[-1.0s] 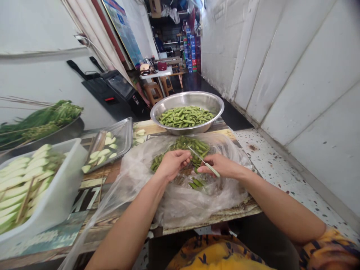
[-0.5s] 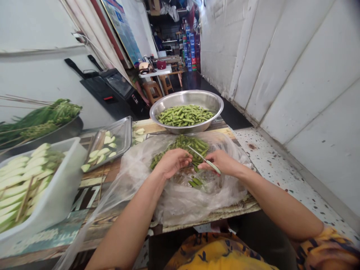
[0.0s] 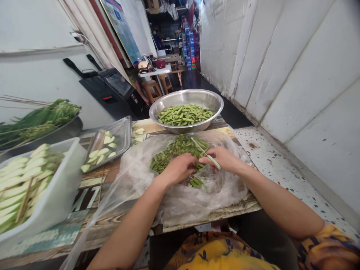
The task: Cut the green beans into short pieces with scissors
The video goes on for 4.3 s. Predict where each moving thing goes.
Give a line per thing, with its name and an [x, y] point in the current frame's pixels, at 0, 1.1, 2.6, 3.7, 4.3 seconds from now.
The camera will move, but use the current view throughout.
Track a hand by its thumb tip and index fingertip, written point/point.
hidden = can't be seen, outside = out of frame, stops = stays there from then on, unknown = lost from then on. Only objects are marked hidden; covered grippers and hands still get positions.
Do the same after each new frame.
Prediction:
handful of green bean pods: [193, 166] [188, 152] stops
left hand: [195, 171]/[199, 168] [194, 152]/[189, 151] [193, 151]/[189, 150] [192, 149]/[192, 154] [194, 152]/[190, 156]
right hand: [198, 161]/[209, 165] [195, 167]/[207, 172] [196, 166]/[208, 170] [197, 164]/[207, 169] [196, 168]/[211, 173]

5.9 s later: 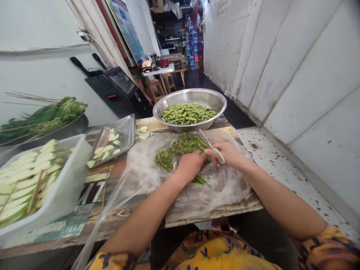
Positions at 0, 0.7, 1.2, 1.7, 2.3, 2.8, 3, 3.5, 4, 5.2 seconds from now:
scissors with pale green handles: [213, 148] [209, 154] [207, 156] [207, 156] [207, 155] [207, 158] [208, 155] [213, 148] [209, 157] [207, 152]
handful of green bean pods: [183, 153] [188, 151] [189, 151] [190, 152] [190, 150] [192, 157] [187, 158] [196, 155] [183, 150] [179, 150]
left hand: [205, 159]/[207, 159] [195, 146]/[191, 152] [193, 144]/[191, 153] [194, 144]/[192, 154] [194, 146]/[193, 147] [197, 154]/[199, 157] [192, 154]/[194, 154] [201, 157]/[200, 156] [195, 147]/[192, 153] [194, 149]/[189, 151]
right hand: [201, 152]/[214, 159] [201, 161]/[210, 165] [198, 163]/[210, 167] [197, 161]/[206, 169] [198, 160]/[208, 166] [199, 166]/[209, 170] [200, 162]/[211, 166] [202, 153]/[213, 158] [201, 162]/[211, 168] [199, 158]/[209, 163]

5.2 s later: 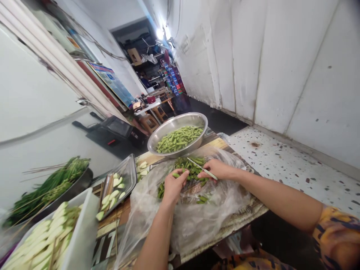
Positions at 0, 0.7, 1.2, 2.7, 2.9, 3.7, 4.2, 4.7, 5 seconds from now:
scissors with pale green handles: [202, 170] [202, 176] [201, 173] [206, 158] [205, 157] [202, 178] stops
handful of green bean pods: [177, 175] [180, 176] [180, 176] hidden hidden [185, 175] [189, 180] stops
left hand: [190, 170]/[187, 172] [194, 172]/[192, 178] [193, 173]/[192, 178] [199, 167]/[204, 164] [194, 176]/[197, 173] [187, 173]/[190, 173] [191, 178]/[193, 183] [191, 176]/[193, 181] [191, 178]/[193, 185]
right hand: [197, 177]/[209, 178] [198, 187]/[205, 184] [197, 180]/[206, 180] [203, 160]/[205, 160] [203, 161]/[204, 159] [197, 187]/[206, 184] [200, 194]/[204, 187] [198, 191]/[203, 190] [198, 190]/[212, 189]

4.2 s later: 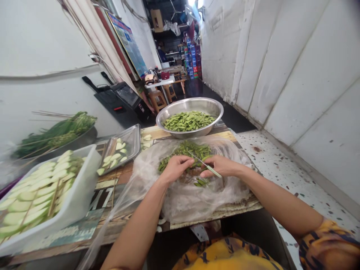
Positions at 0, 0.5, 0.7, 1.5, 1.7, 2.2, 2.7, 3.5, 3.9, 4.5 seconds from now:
scissors with pale green handles: [206, 166] [207, 165] [207, 165] [208, 160] [207, 160] [207, 162] [207, 158] [206, 162] [205, 163] [206, 161]
handful of green bean pods: [192, 162] [191, 162] [191, 162] [188, 155] [189, 162] [185, 158] [185, 161] [177, 156] [187, 161] [178, 155]
left hand: [195, 161]/[194, 166] [195, 159]/[195, 164] [195, 161]/[194, 168] [190, 153]/[181, 158] [195, 158]/[189, 157] [190, 156]/[190, 159] [191, 162]/[188, 161] [185, 152]/[183, 156] [194, 162]/[194, 159] [189, 153]/[189, 153]
right hand: [200, 177]/[204, 172] [201, 174]/[204, 174] [200, 173]/[213, 176] [200, 165]/[209, 171] [199, 165]/[210, 171] [200, 168]/[211, 173] [201, 165]/[210, 171] [200, 169]/[212, 173] [198, 171]/[213, 174] [197, 165]/[207, 173]

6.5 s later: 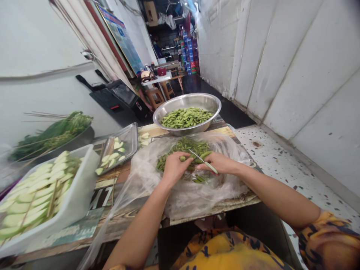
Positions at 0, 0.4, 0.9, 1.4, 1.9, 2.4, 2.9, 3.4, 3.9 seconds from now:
scissors with pale green handles: [204, 161] [204, 157] [204, 158] [203, 159] [205, 154] [203, 158] [203, 158] [205, 155] [203, 159]
handful of green bean pods: [183, 158] [176, 154] [179, 156] [179, 156] [176, 155] [181, 154] [176, 153] [174, 152] [172, 151]
left hand: [191, 158]/[191, 156] [186, 151]/[184, 153] [193, 154]/[187, 156] [193, 155]/[187, 156] [184, 154]/[180, 157] [186, 152]/[186, 152] [190, 150]/[185, 155] [189, 149]/[185, 153] [185, 145]/[184, 153]
right hand: [196, 168]/[211, 172] [195, 161]/[204, 168] [194, 163]/[206, 170] [195, 165]/[207, 170] [195, 160]/[207, 165] [194, 166]/[206, 169] [194, 162]/[200, 171] [195, 160]/[204, 166] [195, 164]/[201, 170]

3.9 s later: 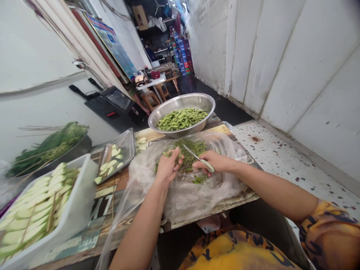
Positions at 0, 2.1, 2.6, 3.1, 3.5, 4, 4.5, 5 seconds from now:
scissors with pale green handles: [200, 159] [202, 153] [203, 149] [207, 145] [202, 153] [199, 163] [199, 163] [200, 156]
right hand: [192, 165]/[199, 170] [192, 152]/[196, 162] [194, 150]/[197, 159] [197, 143]/[199, 151] [191, 158]/[200, 164] [191, 170]/[202, 173] [191, 173]/[202, 174] [191, 163]/[200, 169]

